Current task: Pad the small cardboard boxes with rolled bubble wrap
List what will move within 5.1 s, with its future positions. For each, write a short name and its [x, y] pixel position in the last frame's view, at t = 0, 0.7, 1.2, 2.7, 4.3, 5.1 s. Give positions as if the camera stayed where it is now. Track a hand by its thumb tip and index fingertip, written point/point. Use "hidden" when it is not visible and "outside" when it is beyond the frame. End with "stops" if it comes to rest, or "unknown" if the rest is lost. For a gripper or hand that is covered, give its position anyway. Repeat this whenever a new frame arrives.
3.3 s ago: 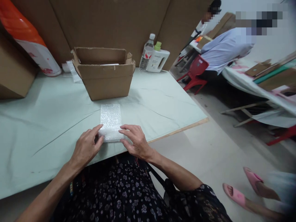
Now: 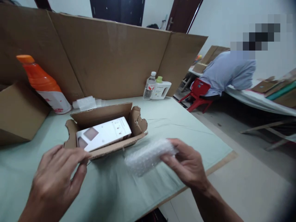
bubble wrap piece: [149, 157] [131, 122] hidden hidden hidden hidden
open cardboard box with white carton inside: [105, 133] [105, 133] [105, 133] outside outside outside
left hand: [86, 159]/[92, 155] [83, 163]/[91, 158] [85, 162]/[91, 157] outside unknown
right hand: [160, 153]/[158, 146] [132, 125]/[134, 122] unknown

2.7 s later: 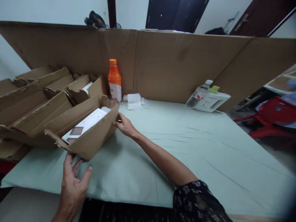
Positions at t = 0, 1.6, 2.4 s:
open cardboard box with white carton inside: [88, 129] [80, 129] [80, 129]
right hand: [114, 124]/[113, 115] [168, 155]/[170, 145] [169, 156]/[169, 147]

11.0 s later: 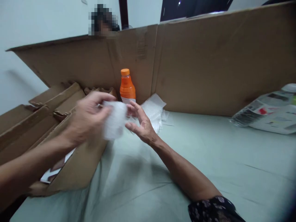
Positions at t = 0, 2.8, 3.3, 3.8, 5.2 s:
open cardboard box with white carton inside: [69, 157] [69, 157] [69, 157] [69, 157] [75, 153]
right hand: [124, 122]/[128, 102] [144, 118]/[144, 111] [144, 119]/[144, 112] [144, 120]/[144, 113] [147, 151]/[144, 141]

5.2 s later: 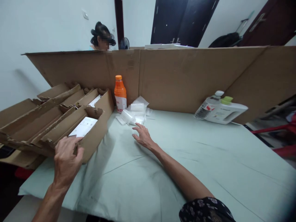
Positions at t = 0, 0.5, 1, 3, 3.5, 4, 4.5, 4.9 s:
open cardboard box with white carton inside: [81, 133] [97, 141] [114, 151] [122, 148] [133, 131] [136, 132] [135, 129] [137, 127]
long bubble wrap strip: hidden hidden hidden hidden hidden hidden [166, 101] [194, 141]
right hand: [134, 135]/[133, 128] [145, 161]/[142, 149] [151, 174]/[150, 151] [176, 146]/[174, 138] [159, 145]/[158, 130] [158, 115]/[153, 111] [173, 103]/[172, 104] [208, 142]/[205, 142]

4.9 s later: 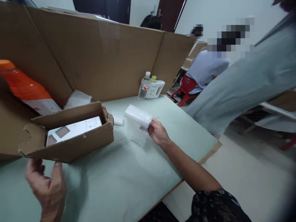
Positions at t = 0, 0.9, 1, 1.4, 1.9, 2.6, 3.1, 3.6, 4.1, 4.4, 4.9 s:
long bubble wrap strip: [138, 122] [111, 209] [110, 210] [109, 216] [127, 197] [131, 196] [132, 180] [132, 165] [129, 178] [129, 178] [130, 171]
small bubble wrap roll: [118, 119] [118, 119] [118, 119] [118, 119] [118, 119] [118, 119] [118, 119] [118, 119] [116, 119] [133, 124] [130, 128]
left hand: [59, 161]/[36, 154] [104, 212]/[94, 190] [101, 218]/[92, 195] outside/[102, 206] [114, 218]/[116, 201] outside/[123, 211] unknown
right hand: [146, 119]/[145, 119] [114, 183]/[107, 175] [120, 157]/[115, 148] [115, 163]/[112, 147] [138, 131]/[135, 130] [135, 151]/[129, 149] unknown

